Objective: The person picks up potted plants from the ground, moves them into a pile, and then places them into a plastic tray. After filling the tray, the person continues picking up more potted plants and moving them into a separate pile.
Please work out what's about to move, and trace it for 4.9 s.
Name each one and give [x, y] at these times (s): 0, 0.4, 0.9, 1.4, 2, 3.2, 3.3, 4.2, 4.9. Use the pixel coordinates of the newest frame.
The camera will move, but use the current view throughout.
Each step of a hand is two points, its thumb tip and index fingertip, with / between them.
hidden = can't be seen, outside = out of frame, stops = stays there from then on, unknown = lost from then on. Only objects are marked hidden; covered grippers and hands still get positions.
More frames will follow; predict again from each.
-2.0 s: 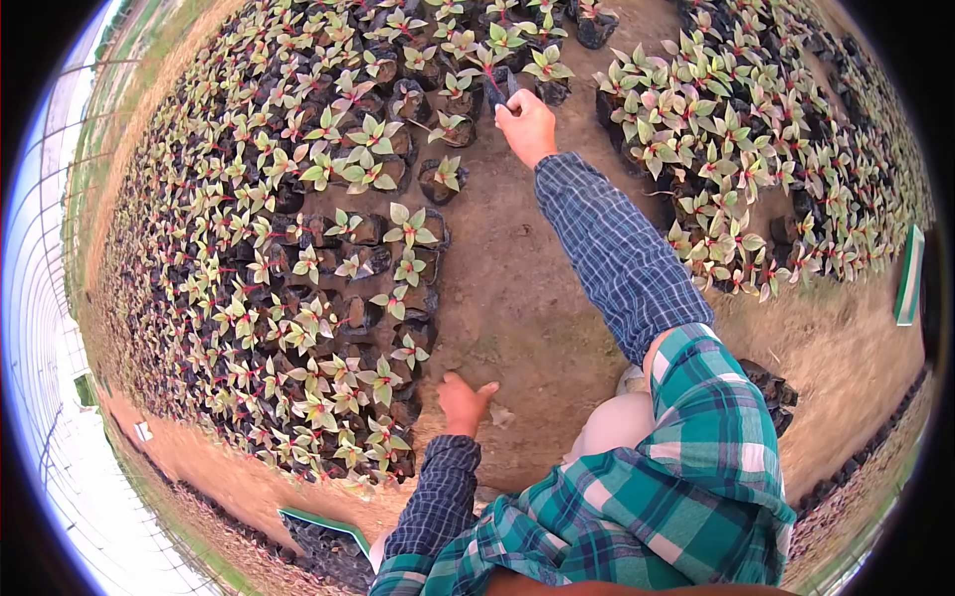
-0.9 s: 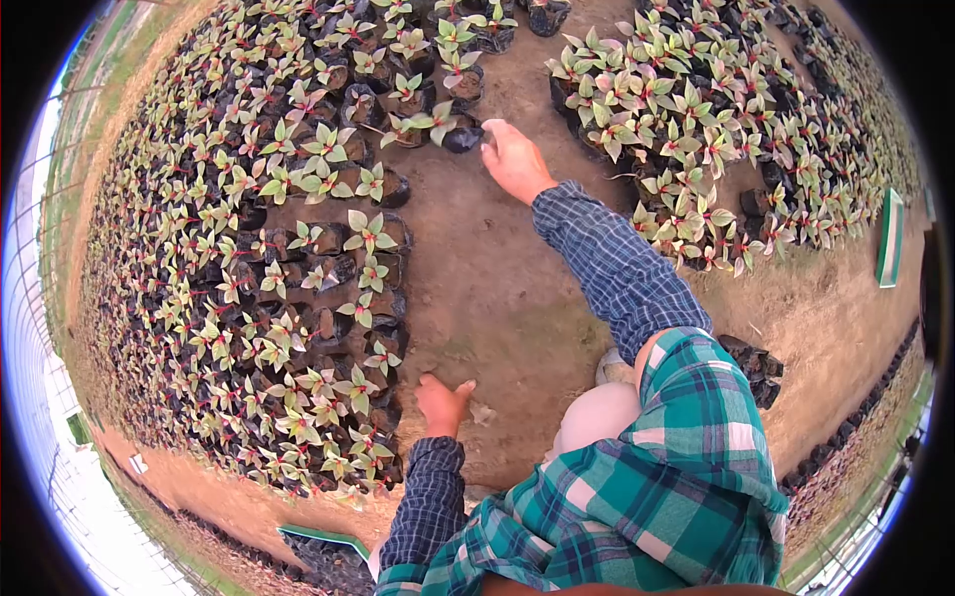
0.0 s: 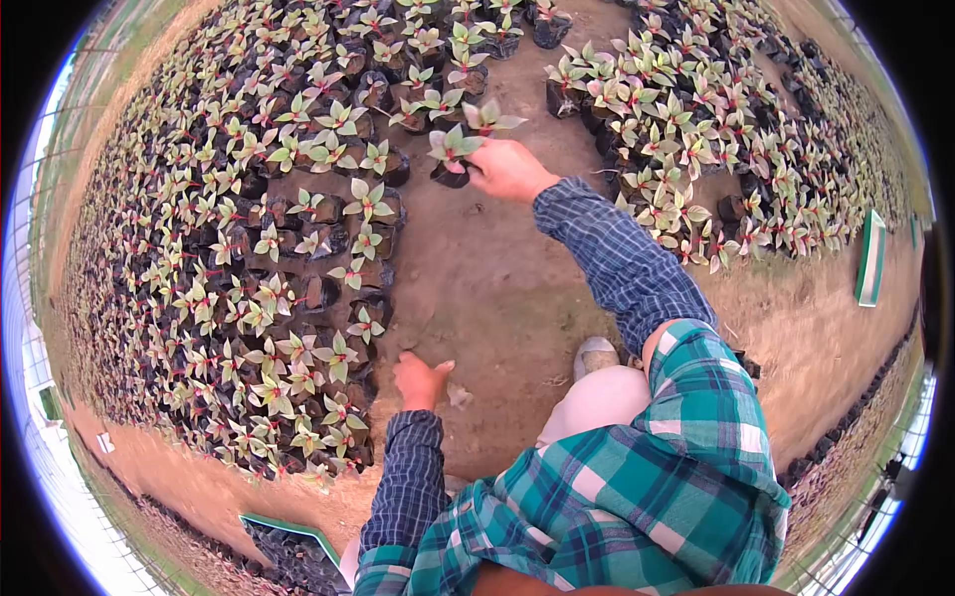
pair of bagged seedlings: [466, 146] [442, 172] stops
pair of bagged seedlings: hidden [598, 98] [596, 93] [422, 272] [416, 288] stops
seedling in black bag: [564, 86] [564, 86] [564, 86] [564, 86] [587, 66] [518, 81] stops
pair of bagged seedlings: hidden hidden hidden hidden hidden [627, 72] [627, 74] [499, 141] [509, 138]
right hand: [467, 175]/[462, 161] [563, 116]/[565, 97] [577, 116]/[579, 110] [450, 282]/[444, 276] [563, 90]/[581, 76] [600, 97]/[615, 89] [609, 94]/[621, 90] [526, 162]/[516, 150] [622, 134]/[633, 141]

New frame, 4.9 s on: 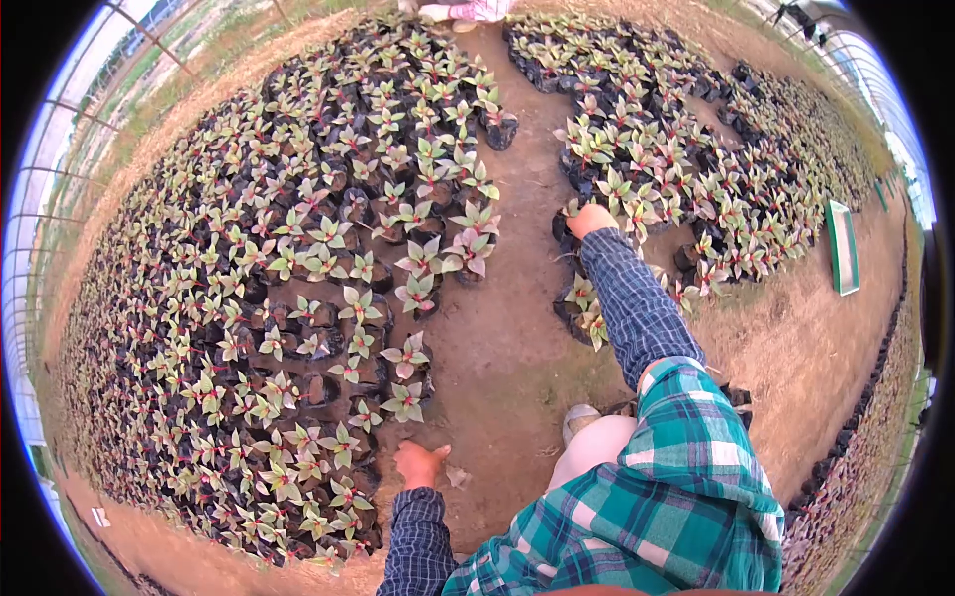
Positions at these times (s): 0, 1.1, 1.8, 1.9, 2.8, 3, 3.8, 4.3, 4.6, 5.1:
pair of bagged seedlings: [575, 219] [468, 322] stops
pair of bagged seedlings: hidden [575, 301] [575, 301] [570, 309] [400, 447] stops
pair of bagged seedlings: hidden hidden hidden hidden [605, 311] [600, 304] [456, 413] [464, 427] stops
seedling in black bag: hidden hidden hidden hidden hidden hidden [629, 289] [629, 289] [619, 259] [566, 212]
left hand: [448, 450]/[404, 446] [447, 448]/[406, 445] [446, 449]/[408, 447] [443, 450]/[412, 448] [487, 471]/[468, 463] [488, 471]/[468, 461] [488, 473]/[465, 458] [490, 471]/[466, 453] [484, 468]/[466, 455] [483, 461]/[449, 445]
right hand: [572, 217]/[583, 220] [483, 335]/[474, 328] [570, 321]/[576, 314] [570, 325]/[574, 318] [497, 365]/[493, 355] [573, 318]/[589, 292] [488, 420]/[481, 414] [596, 276]/[603, 269] [597, 266]/[601, 261] [570, 202]/[572, 191]

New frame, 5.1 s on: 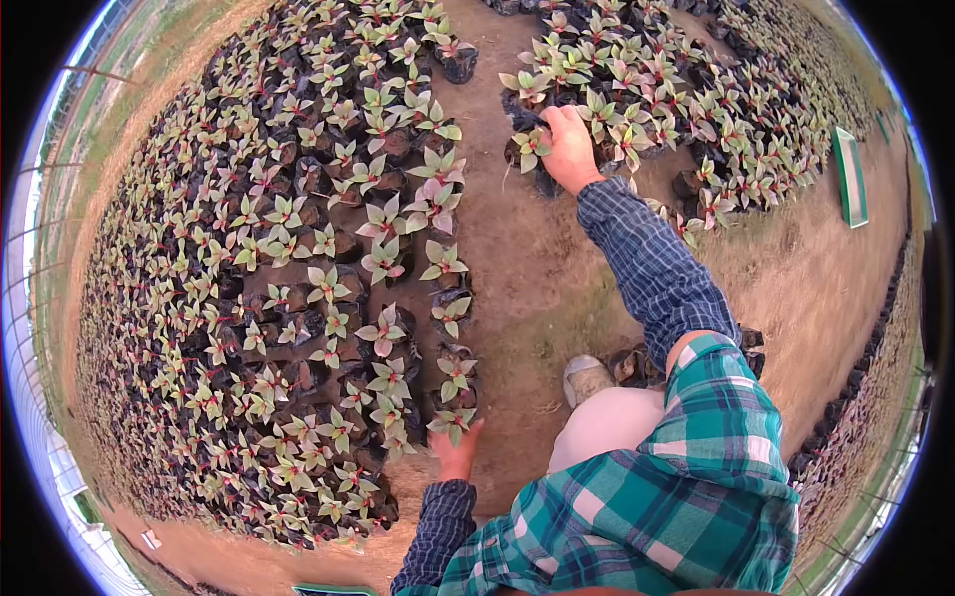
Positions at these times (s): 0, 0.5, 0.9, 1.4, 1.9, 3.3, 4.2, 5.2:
seedling in black bag: [534, 150] [462, 90] [459, 70] [459, 70] [459, 70] hidden hidden hidden
pair of bagged seedlings: hidden hidden [551, 68] [505, 97] [483, 156] [483, 156] hidden hidden
black soil bags without plants: hidden hidden [550, 182] [550, 182] [550, 182] [543, 173] [764, 420] [827, 361]
left hand: [484, 424]/[448, 409] [477, 452]/[464, 445] [468, 456]/[464, 460] [484, 423]/[454, 411] [483, 429]/[447, 422] [471, 429]/[449, 409] [475, 412]/[444, 405] [470, 411]/[437, 398]
right hand: [543, 134]/[543, 121] [486, 83]/[488, 77] [536, 89]/[538, 82] [530, 123]/[520, 112] [546, 101]/[559, 94] [555, 174]/[549, 167] [776, 432]/[776, 431] [840, 373]/[836, 373]

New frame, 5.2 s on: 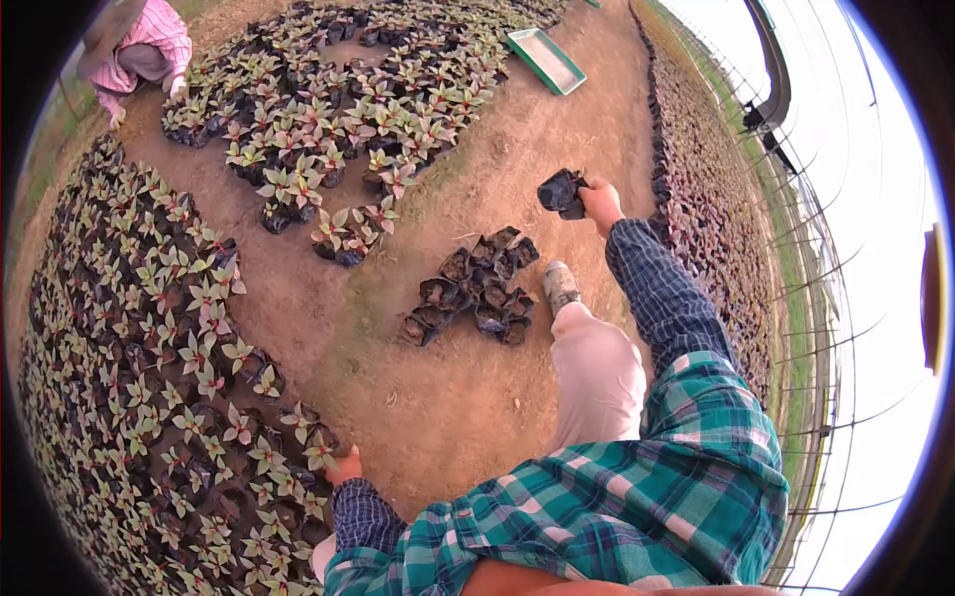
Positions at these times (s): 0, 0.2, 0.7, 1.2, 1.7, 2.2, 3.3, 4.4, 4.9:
black soil bags without plants: [563, 194] [510, 194] [514, 251] [514, 251] [514, 251] [514, 251] [514, 251] hidden hidden
green plastic mesh tray: [546, 61] [546, 61] [546, 61] [546, 61] [546, 61] [546, 61] [546, 61] [545, 64] [553, 85]
left hand: [353, 450]/[327, 460] [349, 455]/[315, 460] [355, 422]/[346, 433] [358, 409]/[348, 414] [416, 401]/[410, 412] [418, 401]/[403, 428] [421, 401]/[404, 417] [479, 183]/[470, 176] [462, 236]/[453, 234]
right hand: [579, 190]/[579, 193] [523, 189]/[524, 193] [469, 170]/[470, 166] [448, 169]/[449, 156] [447, 170]/[448, 156] [458, 192]/[454, 173] [488, 212]/[462, 196] [552, 96]/[556, 84] [556, 118]/[558, 121]

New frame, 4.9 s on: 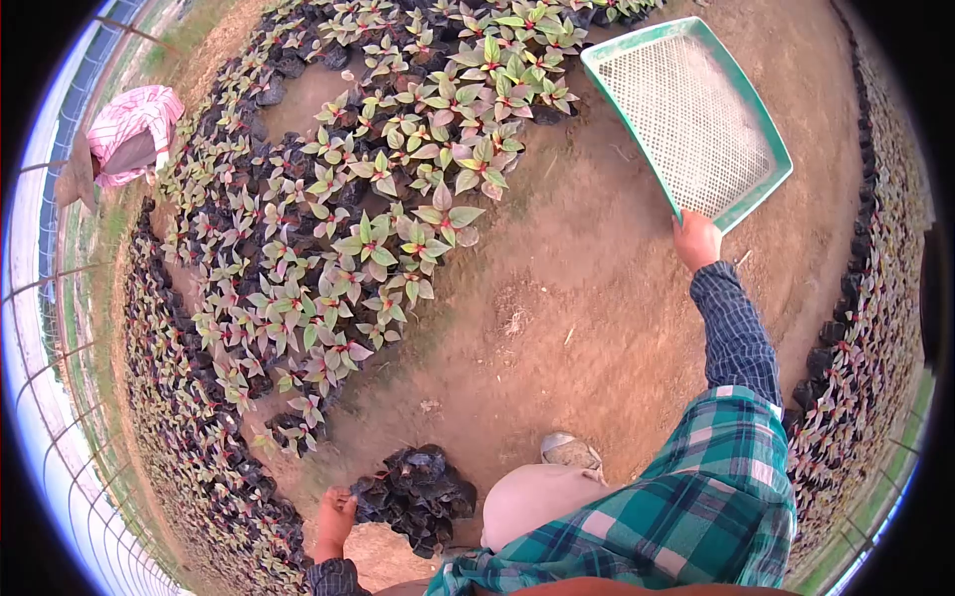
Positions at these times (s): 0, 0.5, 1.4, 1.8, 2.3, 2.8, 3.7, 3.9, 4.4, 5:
green plastic mesh tray: [689, 125] [607, 339] [531, 379] stops
bunch of black soil bags: [417, 464] [417, 464] [417, 464] [419, 447] [483, 326] stops
bunch of black soil bags: hidden [448, 501] [448, 501] [448, 501] [448, 501] [448, 501] [413, 492] [399, 494] [386, 494] [525, 384]
left hand: [354, 502]/[347, 496] [326, 519]/[317, 510] [321, 541]/[310, 529] [330, 553]/[318, 540] [329, 570]/[319, 558] [324, 578]/[312, 566] [321, 588]/[306, 575] [323, 587]/[309, 574] [327, 575]/[314, 562] [332, 554]/[321, 541]
right hand: [674, 218]/[681, 221] [616, 442]/[623, 434] [425, 488]/[418, 484] [427, 456]/[418, 454] [476, 335]/[471, 330] [427, 481]/[416, 479] [404, 495]/[397, 496] [394, 495]/[385, 496] [395, 502]/[395, 501] [549, 396]/[538, 396]

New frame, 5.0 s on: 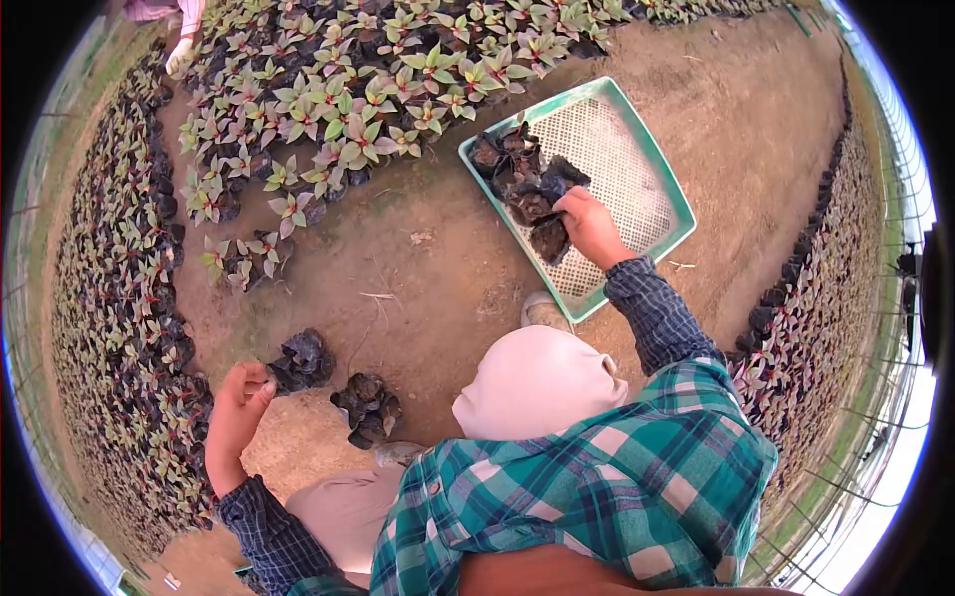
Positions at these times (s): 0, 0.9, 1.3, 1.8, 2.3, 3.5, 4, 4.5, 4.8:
bunch of black soil bags: [545, 203] [555, 150] [559, 132] stops
bunch of black soil bags: [367, 408] [367, 408] [363, 414] [433, 254] [643, 115] [532, 181] stops
pair of black soil bags: [289, 372] [289, 372] [289, 372] [289, 372] [289, 372] [287, 367] [318, 379] [346, 365] [345, 364]
pair of black soil bags: [309, 355] [309, 355] [309, 355] [309, 355] [309, 355] [309, 358] [327, 360] [360, 365] [353, 377]
left hand: [271, 388]/[259, 371] [213, 414]/[208, 403] [260, 425]/[261, 418] [289, 420]/[291, 415] [360, 466]/[356, 467] [273, 383]/[264, 383] [297, 390]/[299, 383] [324, 386]/[332, 392] [324, 384]/[335, 391]
right hand: [568, 213]/[560, 209] [351, 264]/[332, 264] [374, 421]/[365, 426] [451, 255]/[431, 251] [644, 115]/[638, 106] [307, 370]/[302, 365] [312, 363]/[309, 365] [351, 368]/[347, 368] [340, 382]/[321, 388]

